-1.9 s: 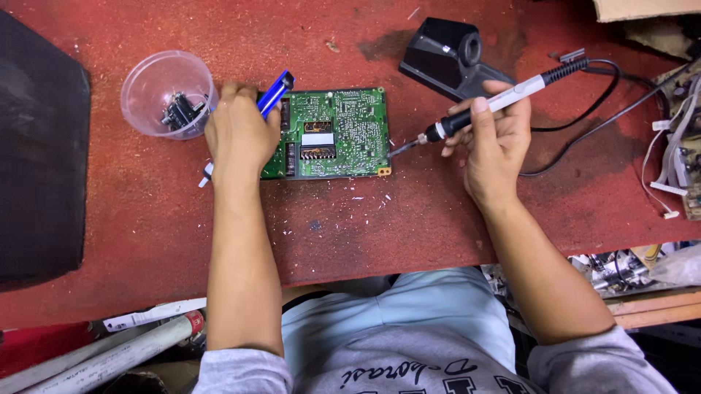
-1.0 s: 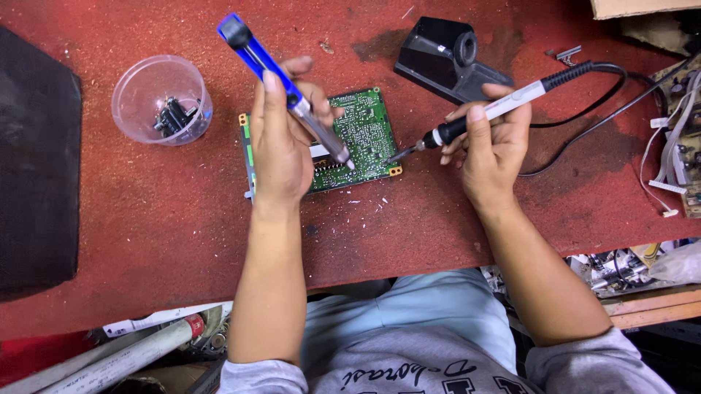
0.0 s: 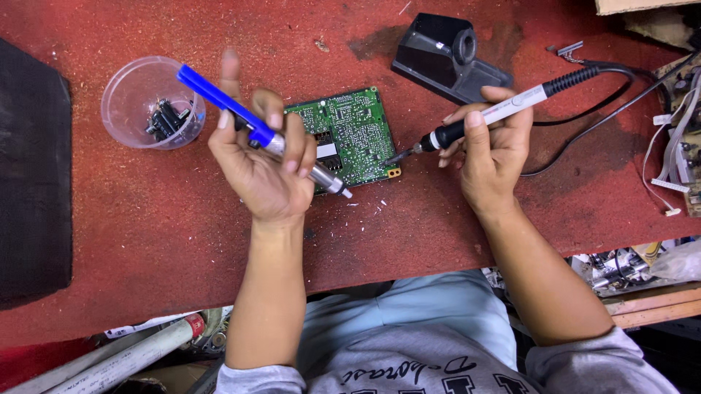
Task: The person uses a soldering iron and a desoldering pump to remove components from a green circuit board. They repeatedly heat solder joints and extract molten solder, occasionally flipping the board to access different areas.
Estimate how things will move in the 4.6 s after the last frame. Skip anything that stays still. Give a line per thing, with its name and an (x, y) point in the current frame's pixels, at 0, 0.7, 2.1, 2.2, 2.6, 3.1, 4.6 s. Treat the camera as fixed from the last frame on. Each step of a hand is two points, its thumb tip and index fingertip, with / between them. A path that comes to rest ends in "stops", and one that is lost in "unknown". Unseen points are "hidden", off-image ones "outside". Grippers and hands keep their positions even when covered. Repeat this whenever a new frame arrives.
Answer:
blue and silver desoldering pump: (268, 138) (281, 123) (294, 122) stops
left hand: (227, 111)/(230, 56) (241, 108)/(279, 73) (264, 112)/(301, 81) stops
right hand: (473, 113)/(489, 96) (471, 114)/(487, 98) (470, 120)/(486, 111) stops

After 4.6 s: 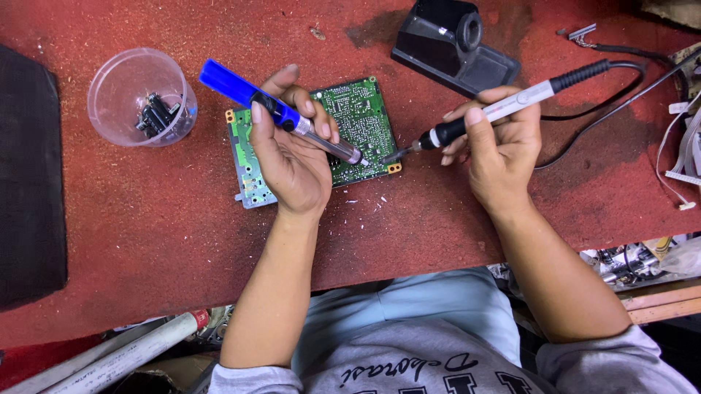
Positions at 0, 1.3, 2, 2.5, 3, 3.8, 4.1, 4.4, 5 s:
blue and silver desoldering pump: (288, 117) (288, 119) (286, 119) (285, 119) (288, 119) (304, 119) (309, 119) (317, 118) (385, 126)
corded soldering iron: (490, 113) (489, 112) (491, 111) (492, 109) (493, 109) (494, 109) (493, 108) (500, 106) (516, 99)
left hand: (255, 107)/(294, 76) (255, 107)/(293, 76) (252, 108)/(292, 75) (252, 109)/(291, 76) (256, 111)/(293, 78) (275, 108)/(311, 77) (289, 110)/(306, 69) (303, 111)/(316, 74) (404, 145)/(391, 87)
right hand: (473, 110)/(489, 98) (473, 110)/(490, 97) (475, 107)/(491, 95) (477, 106)/(493, 95) (478, 105)/(493, 95) (477, 105)/(493, 94) (476, 106)/(492, 94) (482, 103)/(497, 92) (504, 92)/(519, 85)

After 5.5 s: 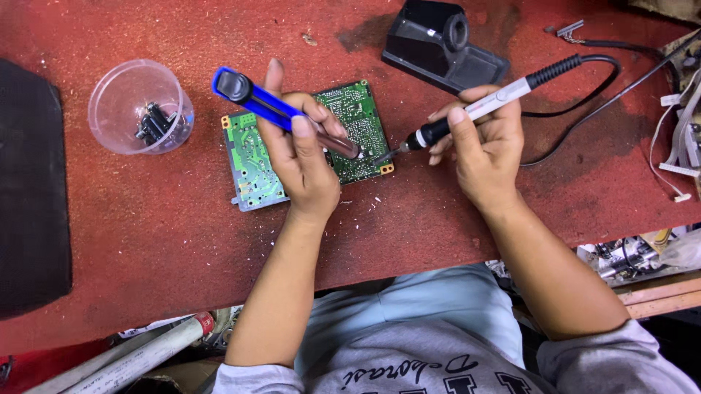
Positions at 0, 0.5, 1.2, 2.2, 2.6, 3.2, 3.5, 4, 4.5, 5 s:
blue and silver desoldering pump: (296, 119) (266, 153) (269, 138) (273, 134) (274, 133) (274, 133) (279, 126) (308, 122) (371, 112) (264, 112)
corded soldering iron: (471, 112) (475, 109) (475, 108) (474, 109) (474, 109) (475, 108) (475, 109) (491, 100) (508, 91) (471, 110)
left hand: (299, 119)/(271, 72) (185, 177)/(287, 167) (240, 115)/(233, 63) (237, 115)/(271, 83) (240, 116)/(273, 84) (241, 117)/(272, 84) (254, 118)/(271, 80) (303, 120)/(309, 79) (392, 131)/(379, 83) (246, 100)/(229, 63)
right hand: (454, 112)/(469, 98) (457, 108)/(472, 94) (459, 107)/(475, 94) (458, 109)/(473, 95) (457, 109)/(472, 94) (459, 107)/(473, 94) (458, 108)/(473, 94) (476, 97)/(491, 86) (493, 85)/(509, 76) (455, 112)/(469, 96)

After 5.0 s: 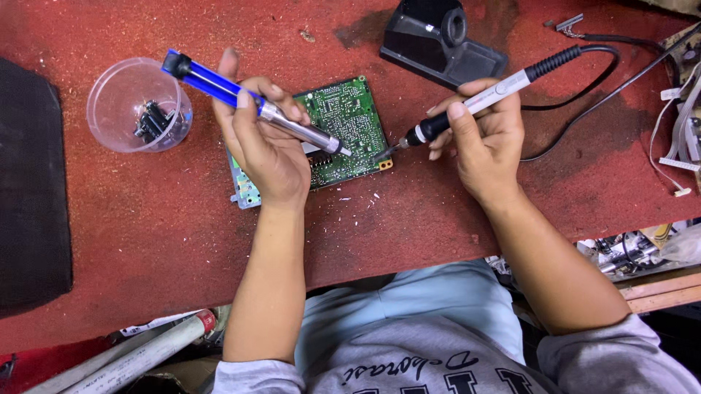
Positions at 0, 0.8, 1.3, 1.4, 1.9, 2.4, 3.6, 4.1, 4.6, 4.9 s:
blue and silver desoldering pump: (263, 108) (264, 139) (270, 135) (271, 135) (269, 132) (267, 131) (269, 131) (270, 130) (276, 119) (282, 107)
left hand: (245, 96)/(228, 59) (167, 127)/(265, 152) (242, 105)/(210, 54) (241, 101)/(211, 56) (233, 100)/(248, 57) (232, 100)/(249, 61) (223, 102)/(253, 60) (224, 101)/(255, 63) (260, 107)/(248, 60) (276, 88)/(256, 52)

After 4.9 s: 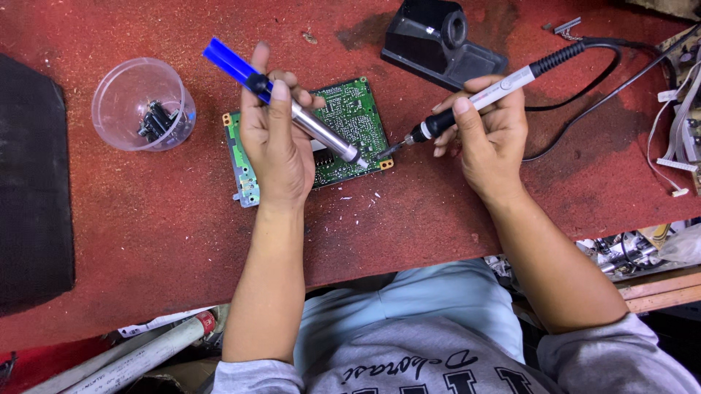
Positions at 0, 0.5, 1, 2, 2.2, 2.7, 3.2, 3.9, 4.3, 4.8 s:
green circuit board: (311, 141) (311, 141) (311, 141) (305, 140) (304, 138) (305, 138) (304, 138) (287, 122) (285, 119) (292, 109)
blue and silver desoldering pump: (285, 106) (275, 105) (280, 104) (310, 157) (314, 161) (319, 164) (321, 166) (265, 145) (254, 111) (264, 99)
corded soldering iron: (476, 101) (476, 102) (477, 107) (450, 240) (454, 229) (455, 226) (460, 207) (582, 154) (453, 135) (382, 108)
left hand: (279, 87)/(260, 51) (255, 88)/(238, 53) (268, 89)/(241, 52) (343, 192)/(323, 108) (340, 182)/(334, 112) (343, 180)/(338, 121) (342, 180)/(341, 127) (302, 145)/(278, 101) (293, 122)/(277, 76) (306, 109)/(282, 96)
right hand: (461, 100)/(474, 88) (460, 101)/(474, 88) (455, 110)/(474, 97) (418, 227)/(427, 222) (414, 219)/(425, 217) (419, 207)/(431, 212) (422, 197)/(438, 193) (590, 141)/(595, 142) (418, 119)/(419, 115) (351, 98)/(353, 103)

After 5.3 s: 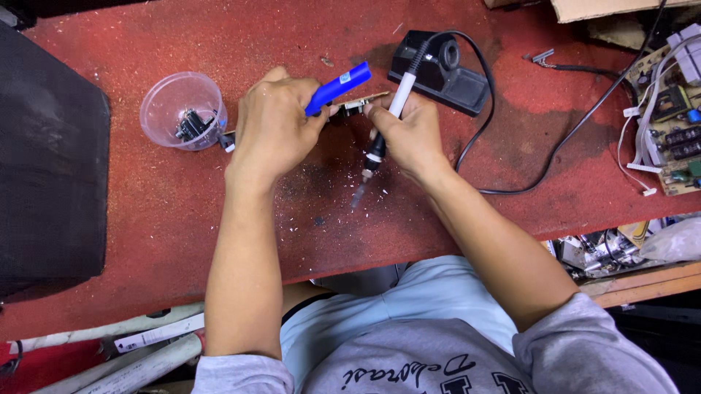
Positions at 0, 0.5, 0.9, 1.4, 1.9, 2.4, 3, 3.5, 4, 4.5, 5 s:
green circuit board: (318, 114) (316, 115) (315, 116) (316, 123) (317, 149) stops
blue and silver desoldering pump: (303, 108) (304, 110) (299, 113) (301, 123) (321, 187) (260, 119) (270, 124) (284, 125) (288, 124) (293, 122) (299, 122)
corded soldering iron: (392, 116) (393, 115) (392, 118) (394, 123) (503, 95) (516, 57) (478, 116) (470, 124) stops
left hand: (329, 111)/(313, 114) (331, 111)/(315, 115) (330, 116)/(307, 121) (330, 124)/(315, 135) (342, 193)/(330, 180) (220, 97)/(280, 121) (231, 109)/(275, 112) (251, 108)/(289, 114) (256, 107)/(296, 115) (264, 107)/(304, 115) (274, 107)/(312, 116)
right hand: (367, 110)/(366, 110) (367, 110)/(368, 115) (361, 114)/(364, 116) (366, 125)/(368, 122) (487, 81)/(494, 88) (501, 48)/(515, 44) (470, 107)/(468, 109) (461, 117)/(460, 118) (461, 118)/(462, 121) (458, 123)/(460, 125) (465, 118)/(466, 122)

